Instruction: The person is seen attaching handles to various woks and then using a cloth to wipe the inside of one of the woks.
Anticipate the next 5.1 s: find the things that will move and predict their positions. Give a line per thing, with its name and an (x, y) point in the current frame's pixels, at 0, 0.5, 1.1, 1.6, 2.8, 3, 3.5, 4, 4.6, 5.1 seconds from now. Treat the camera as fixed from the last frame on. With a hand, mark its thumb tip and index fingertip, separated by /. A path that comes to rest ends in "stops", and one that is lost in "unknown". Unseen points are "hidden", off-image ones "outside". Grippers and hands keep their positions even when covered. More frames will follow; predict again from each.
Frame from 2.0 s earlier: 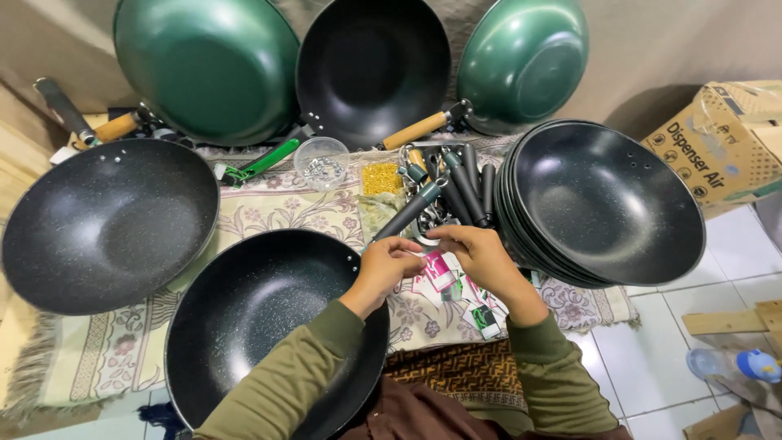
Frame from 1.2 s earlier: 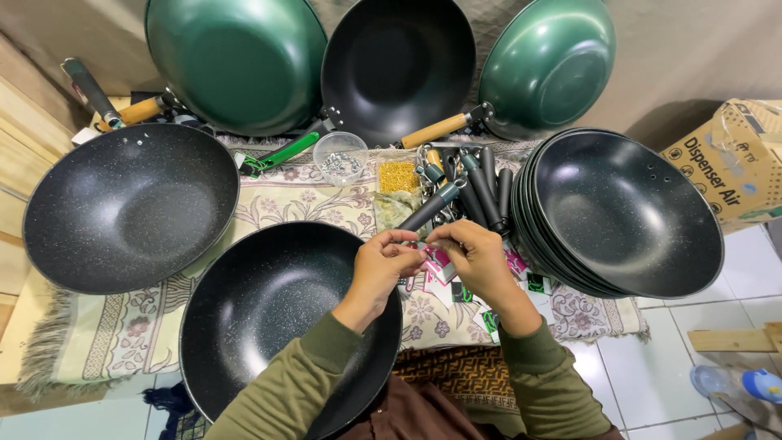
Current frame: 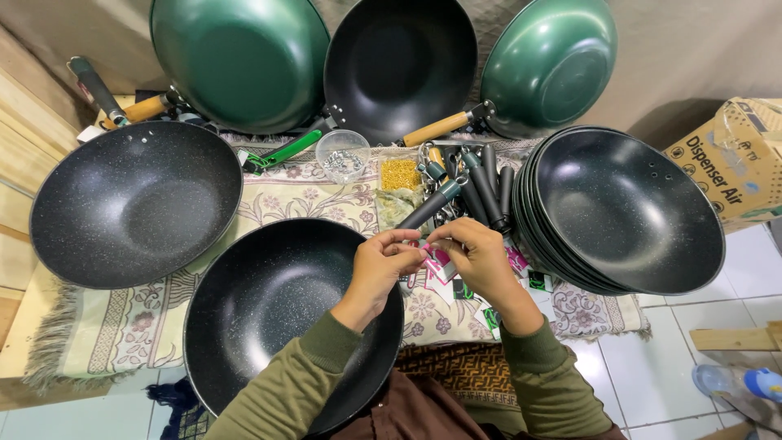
small paper hang tag: (428, 248) (429, 255) (430, 259) (424, 256) (412, 248) (410, 245) (410, 251) (417, 251) (429, 242) (442, 240)
left hand: (425, 254)/(417, 237) (423, 254)/(422, 240) (420, 255)/(419, 240) (414, 239)/(408, 230) (407, 231)/(403, 233) (396, 224)/(389, 230) (391, 223)/(386, 228) (415, 231)/(404, 231) (428, 226)/(407, 236) (415, 238)/(407, 212)
right hand: (433, 240)/(430, 242) (431, 242)/(428, 244) (427, 246)/(425, 247) (426, 244)/(420, 247) (418, 258)/(419, 234) (421, 254)/(422, 237) (424, 249)/(425, 243) (422, 244)/(424, 235) (428, 241)/(431, 236) (443, 236)/(446, 233)

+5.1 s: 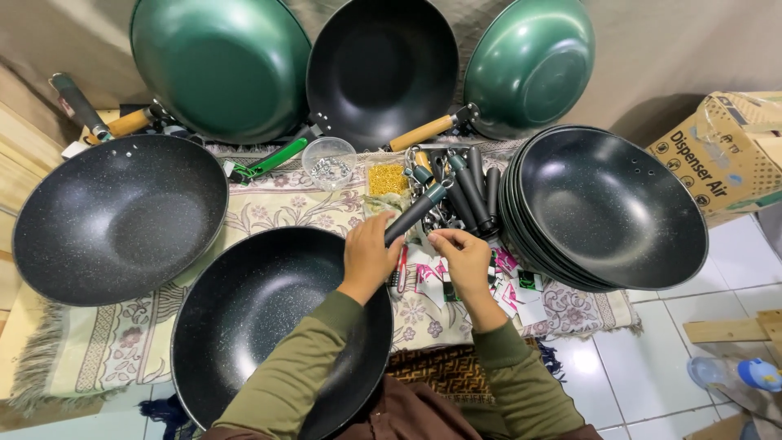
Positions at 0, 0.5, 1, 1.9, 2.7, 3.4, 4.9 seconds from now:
black speckled wok with dark green-tipped handle: (281, 332) (264, 354) (247, 366) stops
small paper hang tag: (428, 241) (428, 232) (418, 217) (417, 214) (419, 224) (416, 218) (421, 215)
left hand: (402, 240)/(392, 215) (379, 255)/(369, 231) (368, 265)/(359, 239) (416, 207)/(411, 201) (414, 198)/(410, 200) (408, 190)/(407, 193) (416, 202)/(412, 185)
right hand: (429, 237)/(431, 233) (429, 227)/(431, 224) (416, 209)/(417, 204) (416, 203)/(414, 198) (419, 206)/(419, 200) (420, 199)/(422, 201) (424, 205)/(427, 192)

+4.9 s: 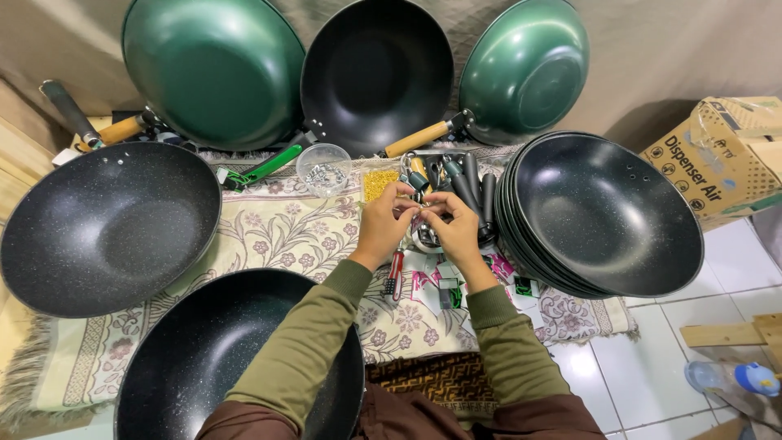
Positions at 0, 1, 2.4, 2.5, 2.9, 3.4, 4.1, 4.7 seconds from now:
left hand: (414, 210)/(410, 193) (418, 212)/(418, 207) (417, 215)/(410, 201) (417, 215)/(408, 200) (415, 214)/(404, 199) (412, 213)/(402, 200) (407, 212)/(398, 200) (388, 268)/(369, 250)

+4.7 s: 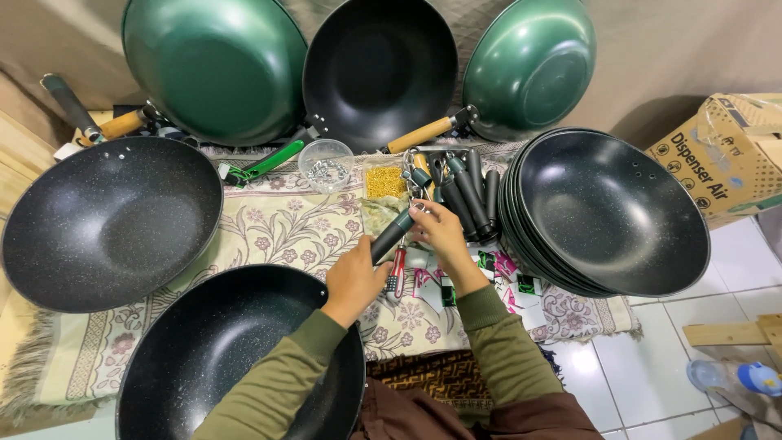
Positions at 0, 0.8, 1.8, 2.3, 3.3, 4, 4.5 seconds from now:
black speckled wok with dark green-tipped handle: (242, 370) (256, 357) (263, 351) stops
stained pale green cloth: (381, 216) (381, 216) (381, 216) (363, 210) (406, 207) (407, 167) (383, 191)
left hand: (389, 265)/(370, 246) (388, 251)/(375, 240) (385, 244)/(374, 234) (380, 246)/(372, 233) (388, 242)/(372, 234) (384, 247)/(372, 233) (381, 249)/(369, 235)
right hand: (411, 208)/(415, 203) (420, 197)/(427, 183) (408, 240)/(398, 232) (387, 249)/(389, 239) (437, 209)/(440, 201) (471, 170)/(465, 156) (430, 205)/(431, 187)

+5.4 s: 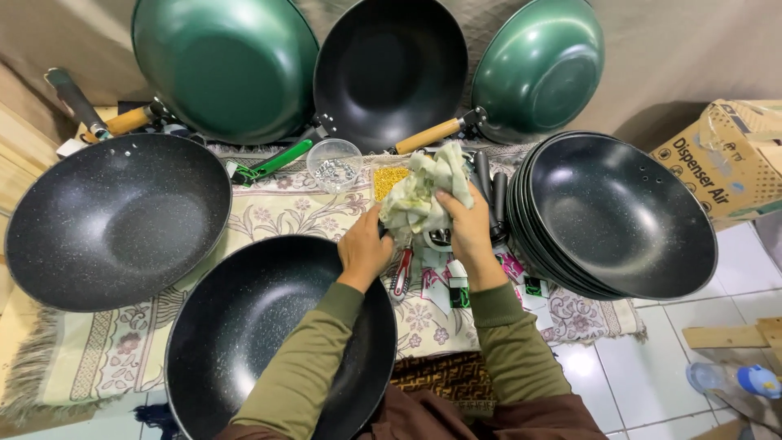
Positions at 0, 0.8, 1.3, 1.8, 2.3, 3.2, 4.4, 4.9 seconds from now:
stained pale green cloth: (425, 191) (384, 212) (391, 210) (394, 211) (407, 190) (406, 234) (386, 200) (413, 180)
left hand: (385, 238)/(379, 207) (391, 199)/(385, 195) (391, 193)/(389, 190) (405, 203)/(389, 199) (419, 207)/(407, 198) (396, 211)/(394, 213) (370, 253)/(371, 234) (376, 248)/(370, 234)
right hand: (433, 187)/(445, 171) (390, 213)/(393, 201) (438, 205)/(406, 204) (420, 222)/(420, 204) (434, 212)/(440, 191) (409, 218)/(402, 204) (394, 203)/(377, 193) (412, 198)/(403, 175)

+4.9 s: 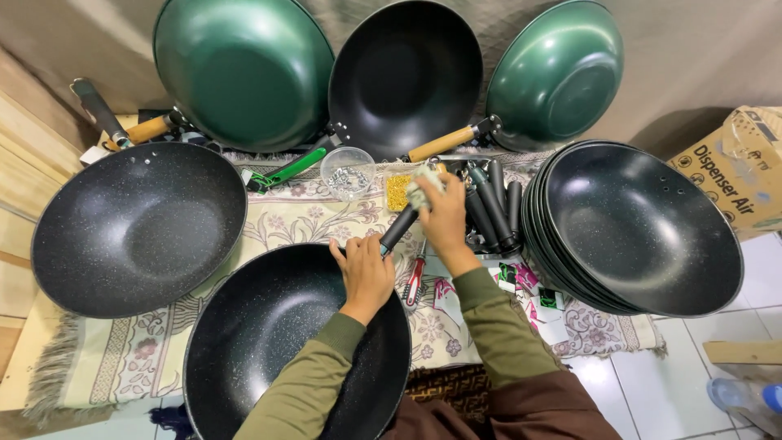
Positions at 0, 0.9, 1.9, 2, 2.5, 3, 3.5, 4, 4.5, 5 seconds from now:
black speckled wok with dark green-tipped handle: (297, 345) (297, 345) (330, 320) (331, 320) (329, 318) (334, 320) (338, 317) (339, 312) (339, 311) (334, 317)
stained pale green cloth: (424, 187) (436, 178) (428, 198) (429, 196) (397, 218) (396, 224) (380, 230) (355, 229) (284, 302) (346, 276)
left hand: (387, 254)/(381, 241) (389, 252)/(380, 238) (389, 249)/(370, 212) (368, 242)/(351, 210) (356, 241)/(346, 206) (333, 239)/(322, 208) (297, 227)/(304, 205) (264, 248)/(280, 221) (262, 250)/(278, 225) (363, 302)/(359, 258)
right hand: (424, 205)/(414, 183) (433, 189)/(430, 167) (410, 211)/(436, 188) (411, 210)/(431, 185) (396, 234)/(385, 221) (392, 238)/(387, 229) (381, 247)/(375, 233) (360, 251)/(354, 226) (295, 315)/(277, 289) (375, 294)/(357, 268)

